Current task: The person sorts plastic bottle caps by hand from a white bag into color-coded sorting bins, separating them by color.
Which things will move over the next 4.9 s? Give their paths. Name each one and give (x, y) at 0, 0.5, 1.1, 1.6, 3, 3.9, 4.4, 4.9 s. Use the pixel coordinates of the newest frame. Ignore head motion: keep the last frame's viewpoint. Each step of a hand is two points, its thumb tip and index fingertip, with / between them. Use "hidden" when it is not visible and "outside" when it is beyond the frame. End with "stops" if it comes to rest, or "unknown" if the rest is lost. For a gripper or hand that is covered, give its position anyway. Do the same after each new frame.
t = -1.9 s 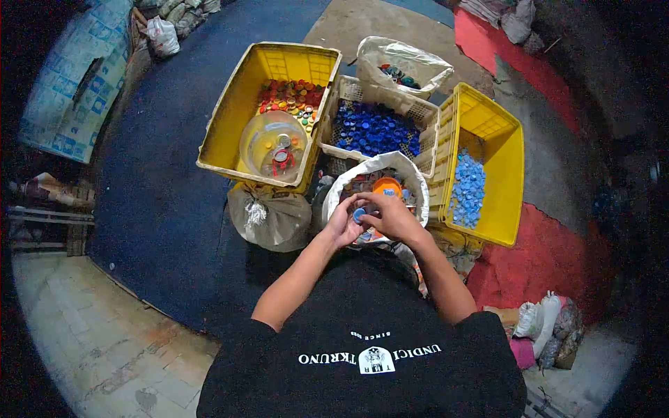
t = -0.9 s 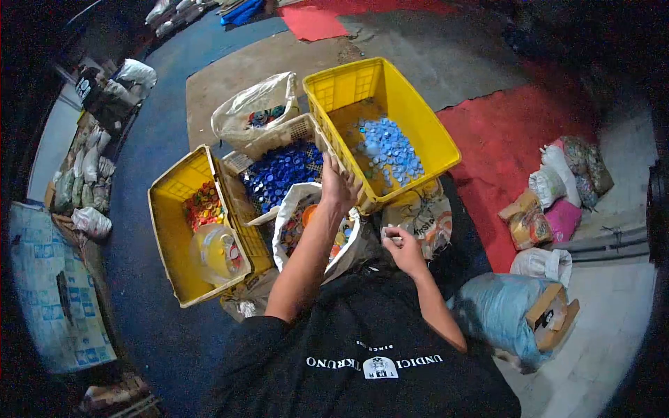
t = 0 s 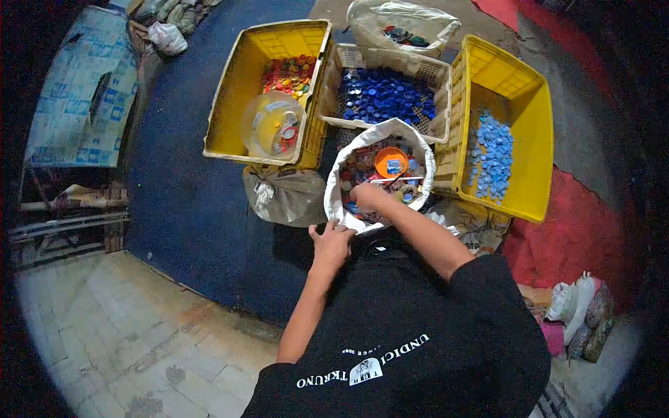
red bottle caps: hidden hidden hidden (411, 210) (334, 249) (274, 85) hidden hidden
left hand: (346, 248)/(353, 231) (347, 250)/(356, 236) (366, 227)/(366, 216) (371, 203)/(389, 205) (320, 226)/(340, 222) (240, 93)/(270, 91) (342, 195)/(317, 182) (335, 195)/(329, 188)
right hand: (358, 203)/(355, 200) (362, 210)/(361, 195) (383, 192)/(398, 187) (418, 180)/(404, 184) (358, 206)/(361, 200) (292, 102)/(301, 76) (390, 195)/(392, 187) (373, 213)/(375, 202)

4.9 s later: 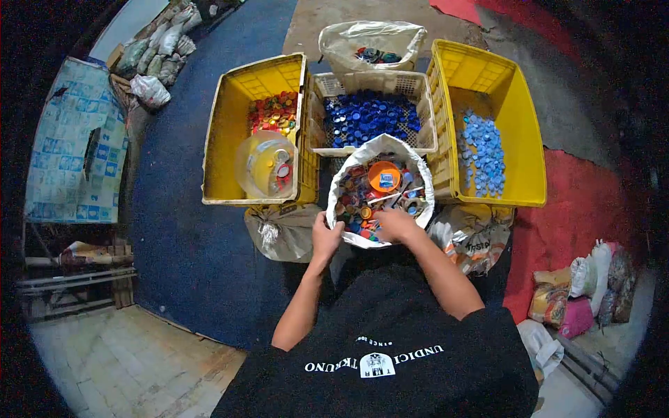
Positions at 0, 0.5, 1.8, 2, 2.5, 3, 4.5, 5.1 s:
left hand: (339, 221)/(332, 216) (332, 217)/(327, 216) (348, 227)/(350, 197) (350, 226)/(356, 199) (368, 208)/(362, 194) (388, 196)/(390, 193) (351, 179)/(370, 186) (347, 176)/(364, 186)
right hand: (379, 233)/(380, 222) (344, 208)/(346, 198) (385, 220)/(382, 217) (384, 222)/(381, 218) (393, 222)/(389, 211) (403, 198)/(404, 194) (405, 207)/(400, 205) (386, 208)/(382, 213)

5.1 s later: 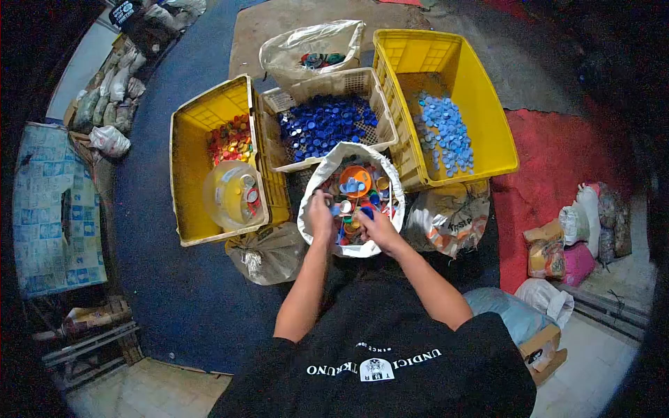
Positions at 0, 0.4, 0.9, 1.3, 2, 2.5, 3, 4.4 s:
dark blue bottle caps: (367, 212) (399, 211) (398, 217) (363, 165) hidden hidden hidden hidden
dark blue bottle cap: hidden hidden (363, 208) (339, 172) hidden hidden hidden hidden
light blue bottle cap: hidden hidden hidden hidden hidden (367, 198) (400, 210) (356, 201)
left hand: (312, 191)/(332, 196) (374, 203)/(369, 197) (362, 210)/(365, 209) (332, 170)/(343, 176) (308, 225)/(295, 216) (341, 208)/(335, 197) (339, 191)/(334, 191) (329, 230)/(330, 224)
right hand: (358, 213)/(355, 218) (394, 207)/(388, 200) (406, 200)/(389, 203) (367, 145)/(355, 152) (358, 194)/(356, 188) (368, 206)/(368, 197) (406, 210)/(399, 202) (357, 206)/(352, 204)

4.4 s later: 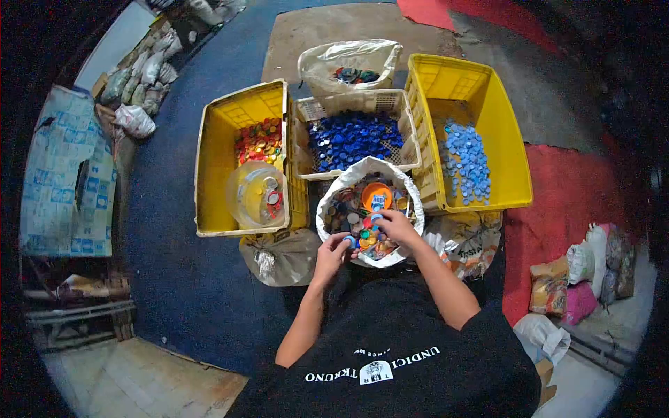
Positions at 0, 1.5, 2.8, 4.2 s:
left hand: (348, 241)/(349, 235) (346, 268)/(354, 267) (357, 239)/(356, 238) (359, 247)/(360, 244)
right hand: (377, 222)/(372, 219) (364, 210)/(362, 205) (374, 250)/(370, 239) (402, 208)/(390, 212)

